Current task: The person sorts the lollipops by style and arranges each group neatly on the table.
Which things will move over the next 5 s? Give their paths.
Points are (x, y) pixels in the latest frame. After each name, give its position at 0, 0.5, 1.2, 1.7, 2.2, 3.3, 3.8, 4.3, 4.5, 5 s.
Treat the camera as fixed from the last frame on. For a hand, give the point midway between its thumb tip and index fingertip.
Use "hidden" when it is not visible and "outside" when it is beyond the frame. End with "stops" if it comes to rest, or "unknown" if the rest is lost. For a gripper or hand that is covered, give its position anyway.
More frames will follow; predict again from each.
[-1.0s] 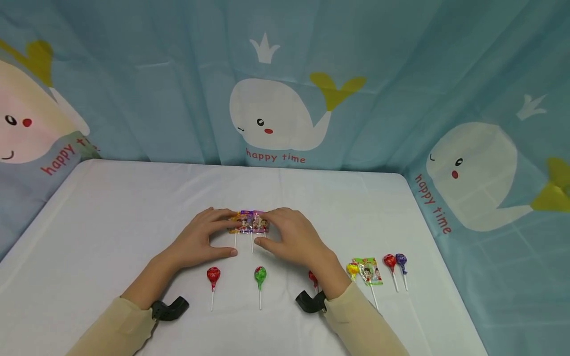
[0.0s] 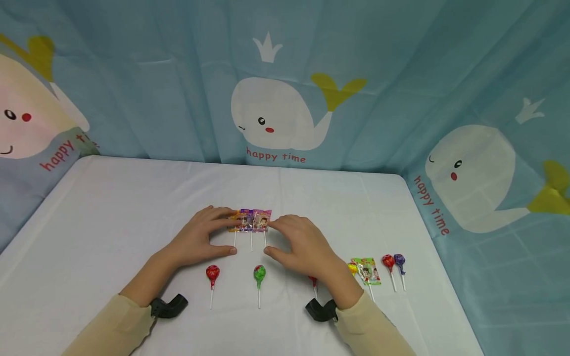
right hand: (260, 239) (270, 243) (285, 246) (294, 248) (308, 251) (347, 258) (358, 263) (362, 271) stops

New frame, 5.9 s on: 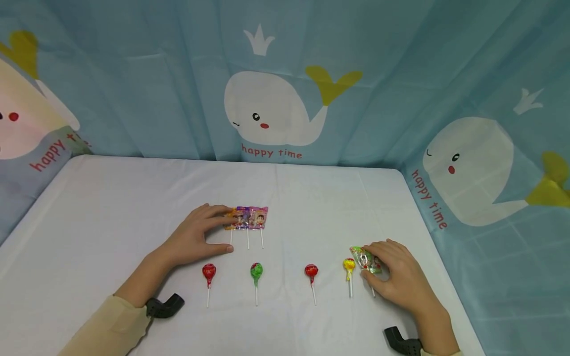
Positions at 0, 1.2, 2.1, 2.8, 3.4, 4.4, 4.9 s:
flat lollipop in green packet: (367, 260) (363, 250) (349, 234) (342, 228) (328, 220) (311, 210) (303, 209)
right hand: (360, 263) (357, 254) (342, 237) (335, 231) (319, 224) (302, 213) (292, 211)

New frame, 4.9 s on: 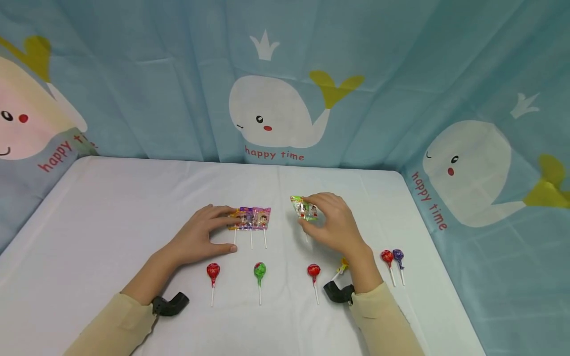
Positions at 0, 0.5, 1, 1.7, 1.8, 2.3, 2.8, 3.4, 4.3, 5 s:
flat lollipop in green packet: (305, 209) (296, 208) (286, 210) (277, 214) (276, 214) (274, 218) stops
left hand: (232, 237) (232, 236) (232, 237) (232, 236) (233, 236) (232, 236) (232, 237) (227, 234) (209, 267) (207, 272)
right hand: (295, 211) (285, 211) (275, 212) (268, 215) (267, 215) (265, 219) (264, 219) (263, 224) (254, 255) (252, 264)

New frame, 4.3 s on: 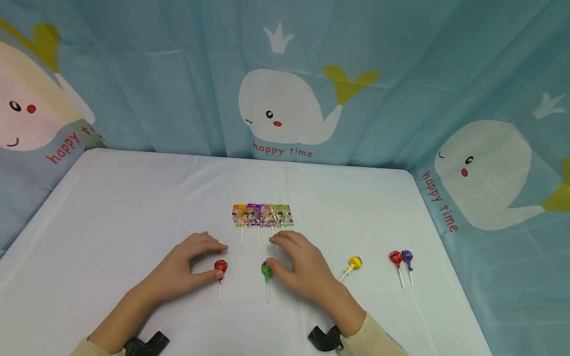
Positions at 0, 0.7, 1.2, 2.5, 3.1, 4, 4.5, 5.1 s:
round red lollipop: (221, 270) (221, 270) (217, 259) stops
round green lollipop: (266, 271) (266, 271) (266, 271) (266, 271) (267, 271) (262, 267) (253, 263) (238, 260)
right hand: (263, 253) (260, 262) (260, 260) (260, 267) (259, 285) (252, 279) (243, 274) (229, 272)

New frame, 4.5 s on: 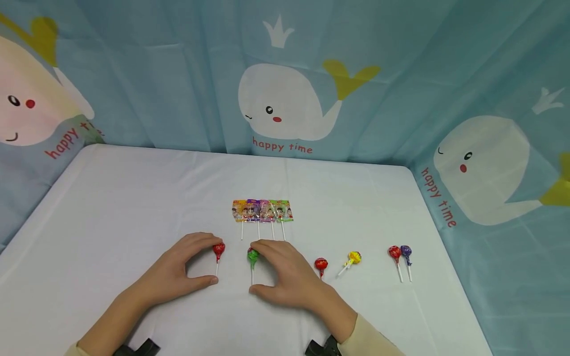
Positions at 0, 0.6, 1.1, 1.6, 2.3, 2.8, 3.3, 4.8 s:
round green lollipop: (253, 258) (238, 256) (231, 251) stops
right hand: (243, 269) (229, 267) (221, 261) (220, 263) (220, 263) (221, 265) (222, 269) (256, 280)

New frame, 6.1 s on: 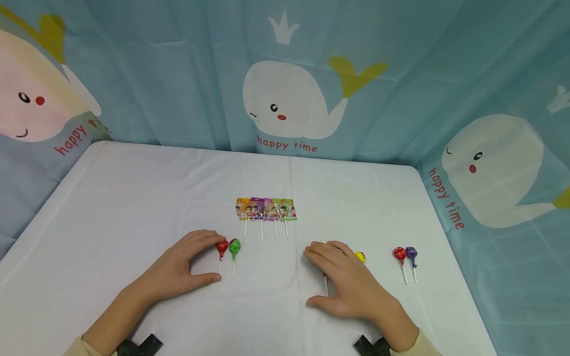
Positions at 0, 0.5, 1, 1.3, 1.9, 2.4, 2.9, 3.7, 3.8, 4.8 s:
round red lollipop: (324, 266) (324, 266) (324, 266) (325, 266) (321, 262) (315, 254) (297, 253) (274, 242) (270, 242) (247, 246)
right hand: (300, 280) (314, 281) (318, 280) (318, 279) (314, 275) (307, 269) (289, 268) (264, 257) (260, 256) (238, 259)

